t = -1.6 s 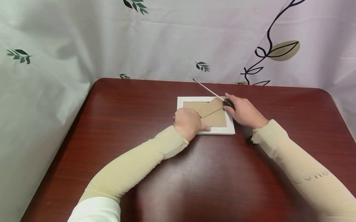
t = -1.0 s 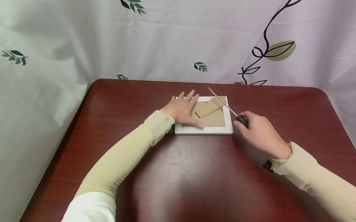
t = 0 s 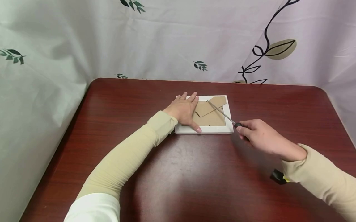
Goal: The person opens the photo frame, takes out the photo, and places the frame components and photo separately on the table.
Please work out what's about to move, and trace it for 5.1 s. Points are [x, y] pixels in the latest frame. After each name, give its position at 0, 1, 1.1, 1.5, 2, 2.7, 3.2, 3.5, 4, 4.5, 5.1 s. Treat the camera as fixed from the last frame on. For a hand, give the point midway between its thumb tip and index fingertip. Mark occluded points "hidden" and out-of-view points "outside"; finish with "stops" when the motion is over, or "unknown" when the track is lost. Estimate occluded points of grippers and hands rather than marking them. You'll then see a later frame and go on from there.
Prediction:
screwdriver with black and yellow handle: [235, 124] [229, 123] [229, 123] [232, 116] [231, 116] [226, 121] [223, 122] [220, 119] [219, 120] [218, 121] [238, 116]
right hand: [239, 134] [228, 131] [228, 130] [232, 124] [231, 122] [223, 127] [222, 122] [220, 120] [217, 120] [216, 121] [235, 121]

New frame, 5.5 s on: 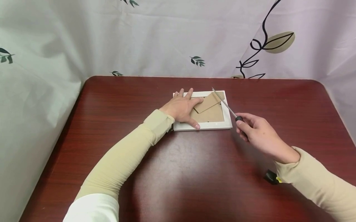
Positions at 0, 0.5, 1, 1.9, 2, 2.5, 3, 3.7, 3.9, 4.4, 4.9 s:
screwdriver with black and yellow handle: [236, 117] [231, 119] [232, 118] [229, 120] [229, 120] [228, 121] [227, 122] stops
right hand: [234, 119] [229, 122] [229, 122] [226, 126] [225, 126] [225, 126] [225, 127] stops

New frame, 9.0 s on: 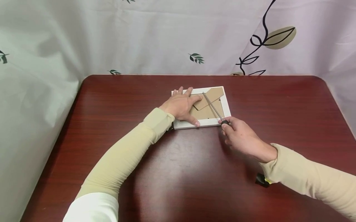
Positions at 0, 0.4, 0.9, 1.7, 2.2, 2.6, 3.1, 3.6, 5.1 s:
screwdriver with black and yellow handle: [223, 121] [222, 121] [225, 119] [229, 119] [228, 117] [229, 112] [226, 107] [222, 103] [223, 105]
right hand: [219, 126] [220, 126] [220, 125] [227, 123] [226, 122] [226, 117] [225, 111] [223, 107] [219, 114]

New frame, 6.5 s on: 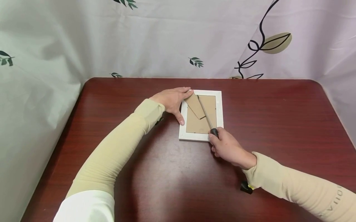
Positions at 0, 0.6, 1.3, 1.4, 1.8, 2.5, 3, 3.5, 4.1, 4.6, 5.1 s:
screwdriver with black and yellow handle: [212, 129] [212, 129] [211, 129] [211, 129] [212, 128] [212, 128] [219, 127] [216, 139] [217, 130] [220, 112] [216, 104]
right hand: [207, 137] [207, 137] [208, 137] [208, 137] [207, 136] [207, 135] [216, 135] [215, 143] [218, 132] [221, 117] [218, 106]

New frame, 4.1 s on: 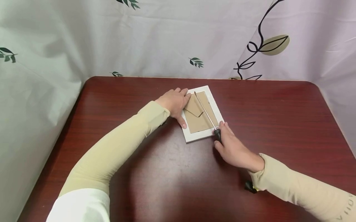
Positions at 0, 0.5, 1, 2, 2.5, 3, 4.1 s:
screwdriver with black and yellow handle: [216, 129] [220, 112] [216, 103] [223, 114] [215, 131] [213, 132] [212, 131]
left hand: [186, 110] [186, 118] [194, 118] [189, 113] [185, 113] stops
right hand: [217, 131] [220, 116] [218, 105] [216, 119] [210, 136] [208, 141] [207, 139]

